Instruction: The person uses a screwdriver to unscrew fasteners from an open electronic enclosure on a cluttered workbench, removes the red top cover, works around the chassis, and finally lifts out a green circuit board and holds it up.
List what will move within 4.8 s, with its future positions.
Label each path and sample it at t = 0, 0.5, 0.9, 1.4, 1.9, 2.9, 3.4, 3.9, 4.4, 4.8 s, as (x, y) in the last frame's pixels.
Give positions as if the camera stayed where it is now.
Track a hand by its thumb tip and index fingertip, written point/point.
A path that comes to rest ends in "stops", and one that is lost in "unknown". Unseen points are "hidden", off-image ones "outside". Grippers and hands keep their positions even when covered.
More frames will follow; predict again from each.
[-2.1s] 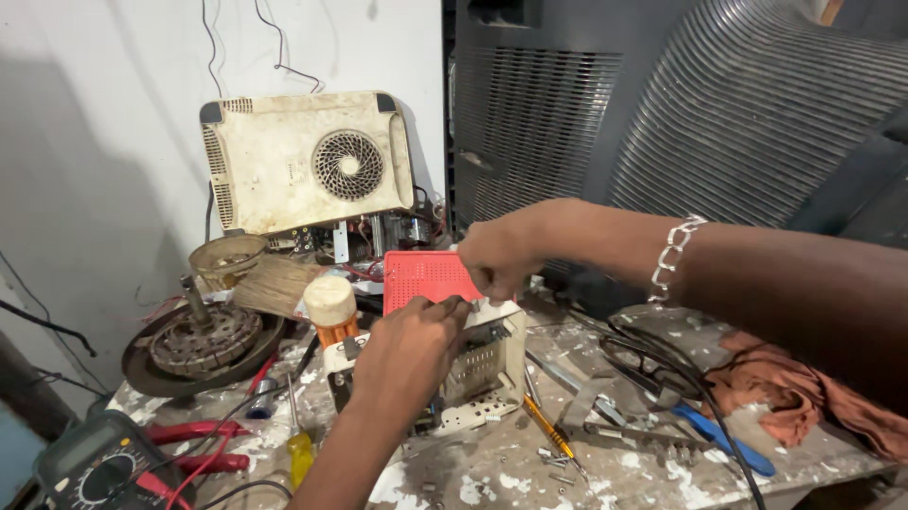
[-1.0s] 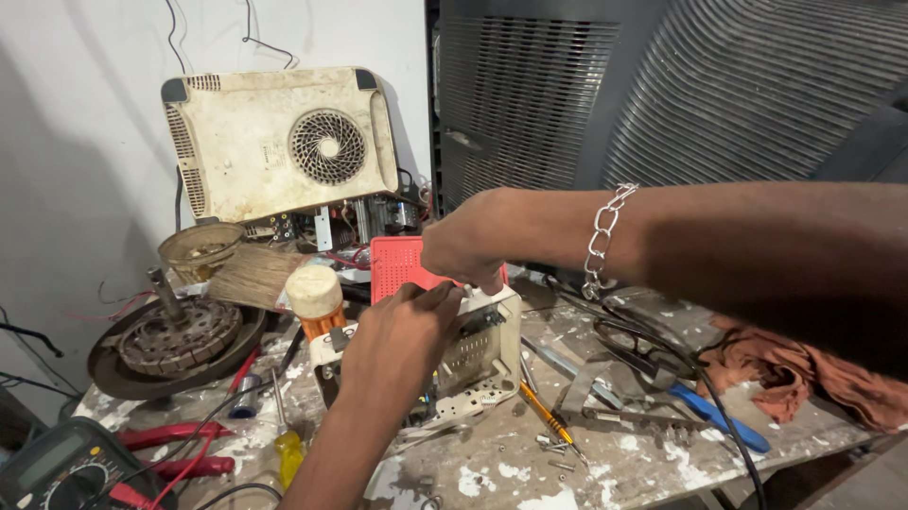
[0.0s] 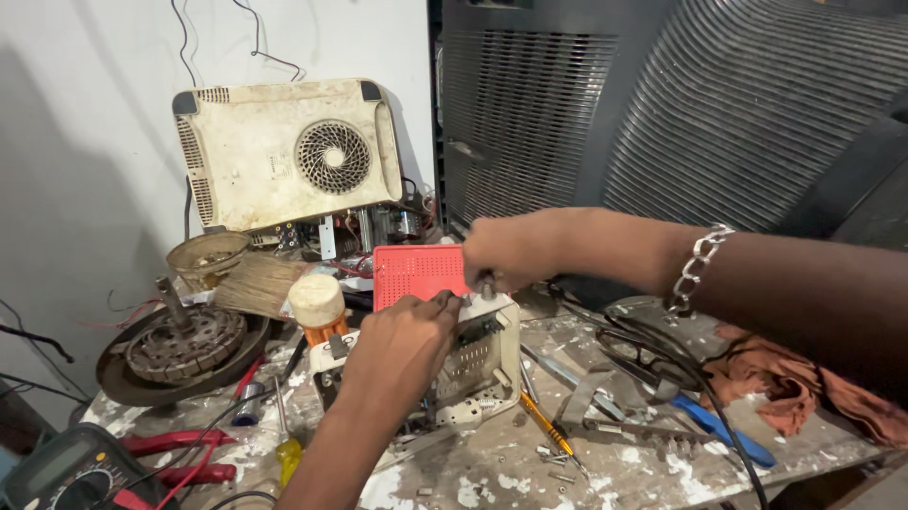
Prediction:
open beige electronic enclosure: (437, 374) (435, 374) (433, 373) (426, 377) (418, 382) (417, 380) (416, 381) (410, 379) stops
left hand: (451, 322)/(444, 315) (462, 326)/(453, 304) (452, 328)/(442, 309) (466, 301)/(455, 296) (471, 297)/(471, 288) (468, 300)/(458, 288) (463, 299)/(452, 289) (460, 293)/(437, 289) stops
right hand: (501, 290)/(483, 290) (494, 294)/(494, 288) (495, 288)/(484, 281) (487, 326)/(474, 280) (489, 321)/(472, 286) (492, 347)/(491, 315) (492, 349)/(486, 324) (489, 350)/(484, 323) (494, 348)/(486, 323) (485, 341)/(480, 320)

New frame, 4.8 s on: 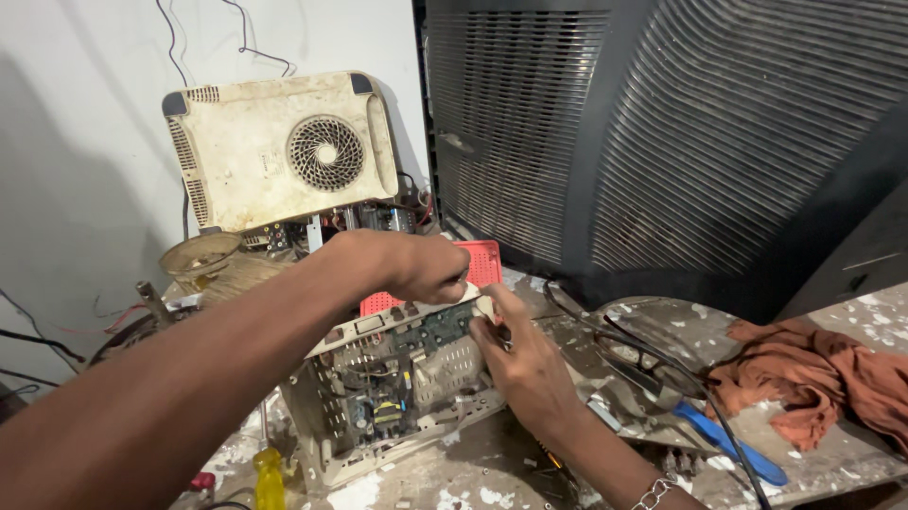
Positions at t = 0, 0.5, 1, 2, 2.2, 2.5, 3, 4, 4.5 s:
left hand: (454, 292)/(432, 288) (464, 292)/(437, 289) (469, 287)/(446, 278) (465, 287)/(452, 282) (464, 285)/(442, 287) (472, 293)/(447, 294) (484, 286)/(465, 281) (470, 284)/(452, 282) (475, 285)/(451, 275)
right hand: (480, 341)/(475, 320) (483, 348)/(486, 323) (483, 342)/(476, 320) (489, 349)/(484, 319) (485, 343)/(481, 316) (494, 347)/(480, 313) (487, 344)/(497, 283) (486, 343)/(485, 317) (492, 340)/(488, 312)

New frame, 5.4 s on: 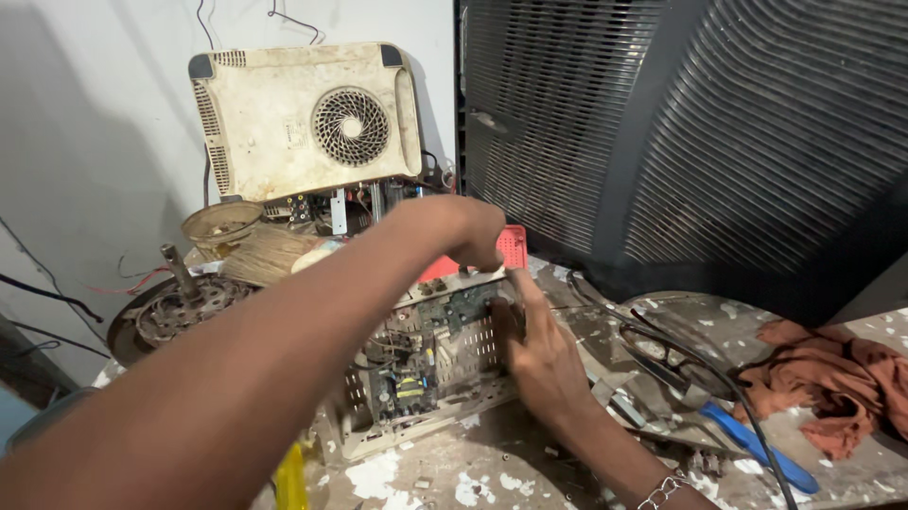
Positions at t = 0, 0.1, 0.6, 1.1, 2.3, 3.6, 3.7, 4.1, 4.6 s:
right hand: (514, 332)/(503, 295) (508, 325)/(505, 294) (516, 333)/(506, 298) (509, 329)/(505, 297) (507, 328)/(508, 307) (498, 328)/(499, 300) (497, 328)/(499, 302) (509, 333)/(504, 301) (504, 343)/(508, 334)

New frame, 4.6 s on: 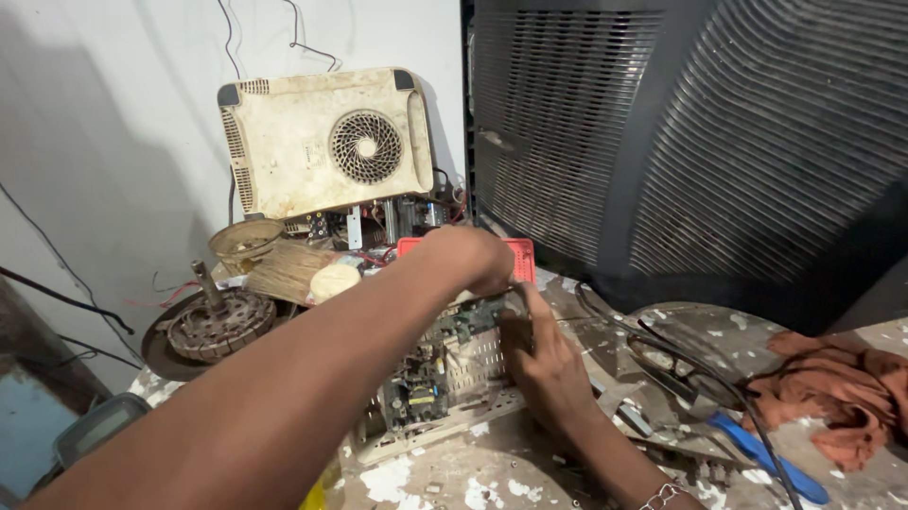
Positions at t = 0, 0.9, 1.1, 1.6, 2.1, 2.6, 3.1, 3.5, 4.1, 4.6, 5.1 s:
left hand: (491, 284)/(484, 282) (491, 279)/(482, 277) (496, 280)/(479, 276) (494, 275)/(481, 272) (494, 278)/(476, 275) (494, 280)/(475, 281) (500, 286)/(472, 281) (517, 286)/(487, 281) (517, 293)/(483, 285) (491, 283)/(485, 282) (499, 286)/(472, 283)
right hand: (515, 354)/(519, 344) (522, 349)/(519, 320) (520, 342)/(514, 314) (520, 340)/(514, 309) (522, 339)/(513, 307) (524, 341)/(514, 308) (526, 341)/(514, 309) (518, 342)/(514, 320) (517, 344)/(512, 317) stops

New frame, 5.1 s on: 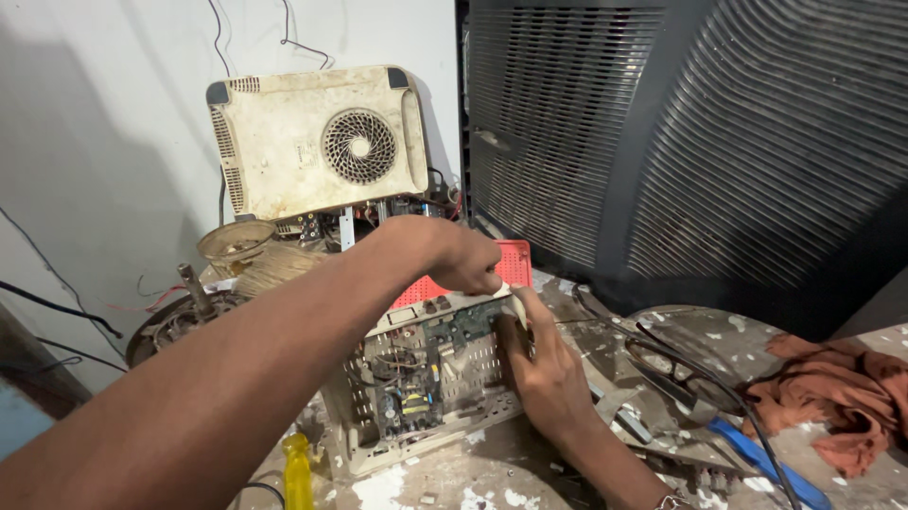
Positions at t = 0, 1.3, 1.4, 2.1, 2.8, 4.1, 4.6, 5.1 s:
left hand: (495, 289)/(467, 285) (497, 281)/(485, 277) (492, 278)/(489, 272) (500, 284)/(485, 279) (487, 287)/(481, 280) (496, 289)/(486, 277) stops

